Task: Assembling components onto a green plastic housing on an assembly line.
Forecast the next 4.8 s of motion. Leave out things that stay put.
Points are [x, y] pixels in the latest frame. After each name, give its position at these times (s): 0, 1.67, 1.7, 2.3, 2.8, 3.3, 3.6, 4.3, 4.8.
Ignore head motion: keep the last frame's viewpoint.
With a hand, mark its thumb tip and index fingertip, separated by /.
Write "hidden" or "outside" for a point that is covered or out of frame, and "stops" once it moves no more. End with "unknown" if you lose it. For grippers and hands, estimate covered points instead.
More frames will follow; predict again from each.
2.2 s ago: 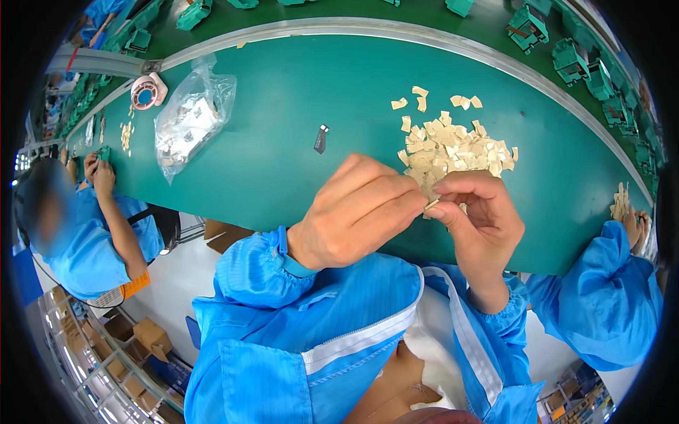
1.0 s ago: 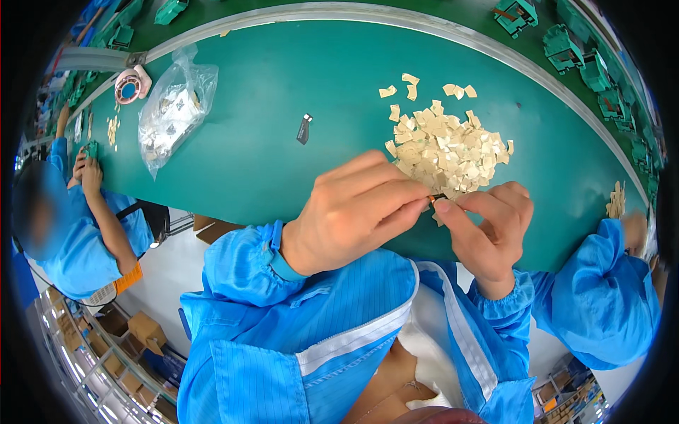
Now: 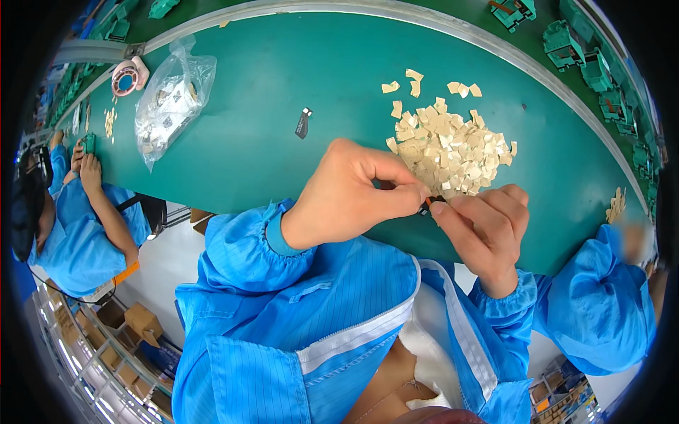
black flexible strip: [432, 202] hidden hidden outside [469, 170] [456, 157] stops
green plastic housing: [512, 11] [512, 11] [512, 11] [437, 126] [388, 120] [380, 126] [376, 127] stops
left hand: [409, 195]/[418, 196] [407, 177]/[411, 145] [408, 176]/[412, 140] [417, 141]/[426, 110] [398, 171]/[393, 120] [402, 183]/[373, 117] [403, 186]/[372, 116] unknown
right hand: [438, 220]/[442, 206] [500, 13]/outside [493, 6]/outside [518, 71]/[499, 14] [455, 179]/[469, 165] [439, 166]/[458, 152] [437, 164]/[456, 152] [433, 160]/[456, 143] [439, 163]/[455, 149]

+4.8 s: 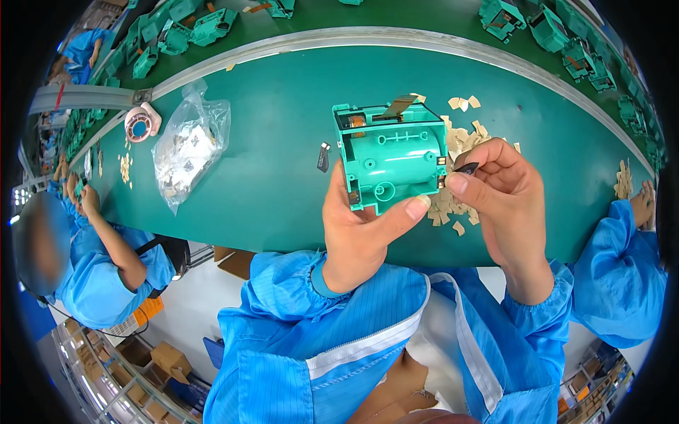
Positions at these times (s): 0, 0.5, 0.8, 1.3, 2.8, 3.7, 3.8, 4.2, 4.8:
black flexible strip: [465, 170] [486, 192] [468, 179] [465, 178] [408, 203] [406, 205] [405, 206] [388, 201] [392, 209]
green plastic housing: [390, 155] [377, 150] [388, 157] [386, 159] [384, 164] [383, 165] [381, 166] [367, 168] [373, 172]
left hand: [423, 203]/[388, 148] [419, 197]/[381, 141] [423, 206]/[385, 148] [423, 209]/[385, 149] [390, 208]/[410, 173] [388, 211]/[409, 176] [389, 211]/[409, 176] [352, 214]/[383, 162] [354, 214]/[391, 175]
right hand: [453, 177]/[464, 162] [475, 192]/[493, 176] [455, 184]/[471, 170] [447, 183]/[466, 170] [424, 201]/[427, 186] [423, 204]/[430, 189] [423, 205]/[428, 189] [448, 185]/[460, 154] [413, 201]/[419, 187]

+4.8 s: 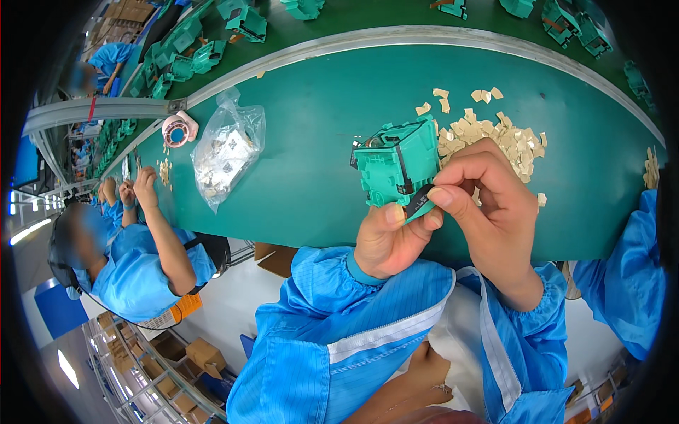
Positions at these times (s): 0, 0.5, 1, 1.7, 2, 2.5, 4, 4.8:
black flexible strip: [418, 200] [423, 199] [429, 190] hidden hidden hidden hidden hidden
black flexible strip: [353, 156] [353, 156] [353, 156] [353, 156] [353, 156] [365, 156] [461, 240] [480, 201]
green plastic housing: [398, 165] [400, 164] [400, 165] [380, 153] [345, 4] [309, 7] hidden hidden
left hand: [382, 206]/[418, 169] [392, 208]/[423, 172] [394, 210]/[421, 166] [419, 195]/[387, 134] [362, 172]/[332, 133] [359, 160]/[354, 154] [441, 248]/[450, 235] [455, 209]/[465, 193]
right hand: [437, 192]/[443, 178] [437, 182]/[447, 182] [433, 184]/[441, 183] [418, 148]/[417, 109] outside/[367, 6] [494, 166]/[490, 134] [466, 253]/[464, 240] [481, 201]/[483, 190]

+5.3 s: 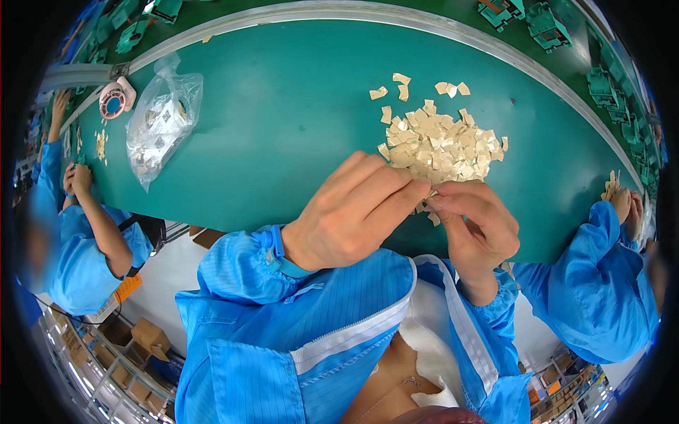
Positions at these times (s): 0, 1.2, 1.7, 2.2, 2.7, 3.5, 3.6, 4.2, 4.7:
black flexible strip: [431, 196] [437, 192] [442, 186] [443, 188] [439, 196] [431, 213] [434, 212] [507, 154] [510, 156]
left hand: [404, 197]/[419, 180] [408, 184]/[425, 169] [418, 185]/[431, 171] [426, 200]/[430, 191] [423, 202]/[427, 204] [417, 205]/[420, 213] [413, 199]/[418, 205] [416, 166]/[422, 141] [351, 34]/outside
right hand: [434, 199]/[439, 193] [439, 199]/[449, 194] [448, 191]/[459, 177] [446, 210]/[444, 194] [447, 206]/[445, 201] [443, 212]/[442, 212] [447, 216]/[448, 218] [505, 205]/[491, 150] [480, 200]/[483, 147]

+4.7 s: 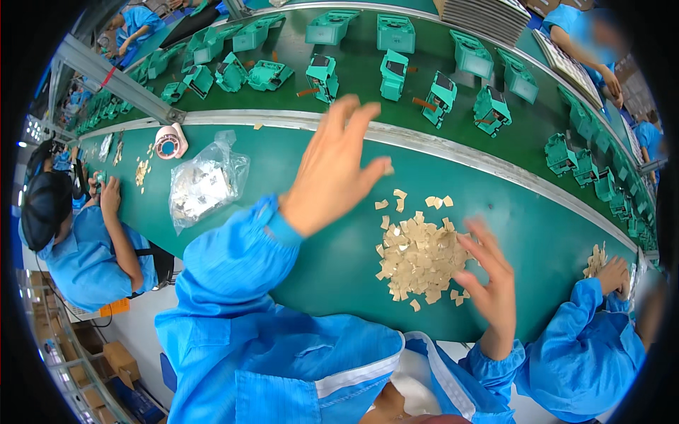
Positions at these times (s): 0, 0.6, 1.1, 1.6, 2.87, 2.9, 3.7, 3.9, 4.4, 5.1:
black flexible strip: [482, 256] [488, 256] [502, 244] [537, 200] [495, 289] [491, 288] [479, 278] [481, 280] [478, 281] [419, 303]
green plastic housing: [439, 98] [439, 98] [439, 98] [455, 160] [418, 237] [417, 237] [427, 242] [430, 244] [427, 248] [392, 243]
left hand: [376, 161]/[382, 117] [388, 100]/[421, 49] [417, 111]/[457, 60] [466, 129]/[465, 153] [423, 267]/[427, 223] [423, 268]/[427, 223] [439, 280]/[416, 223] [441, 281]/[418, 224] [442, 284]/[423, 227] [411, 293]/[418, 226]
right hand: [457, 291]/[461, 251] [482, 269]/[487, 250] [501, 256]/[502, 242] [488, 269]/[544, 199] [491, 292]/[507, 276] [483, 291]/[498, 280] [464, 282]/[477, 272] [465, 282]/[478, 275] [464, 285]/[478, 276] [504, 314]/[513, 261]

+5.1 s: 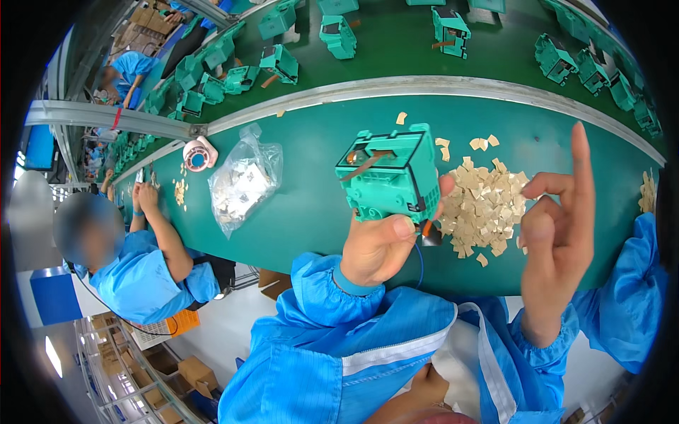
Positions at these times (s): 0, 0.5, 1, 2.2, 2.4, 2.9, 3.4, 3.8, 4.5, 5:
black flexible strip: [431, 232] [427, 214] [424, 209] [420, 211] [407, 214] [413, 223] hidden hidden hidden hidden
green plastic housing: [389, 176] [392, 173] [398, 176] [394, 177] [388, 182] [400, 184] [364, 136] [350, 37] stops
left hand: [411, 218]/[417, 156] [396, 221]/[412, 171] [381, 214]/[416, 177] [380, 219]/[406, 172] [364, 219]/[404, 171] [398, 225]/[413, 164] [369, 137]/[375, 116] [349, 36]/[337, 40] [236, 217]/[209, 197] [264, 209]/[211, 183]
right hand: [514, 222]/[519, 164] [442, 214]/[455, 204] [441, 207]/[455, 200] [444, 203]/[462, 193] [463, 186]/[479, 174] [418, 213]/[430, 214] [493, 172]/[474, 168] [551, 171]/[536, 163] [476, 233]/[464, 207] [367, 187]/[347, 179]

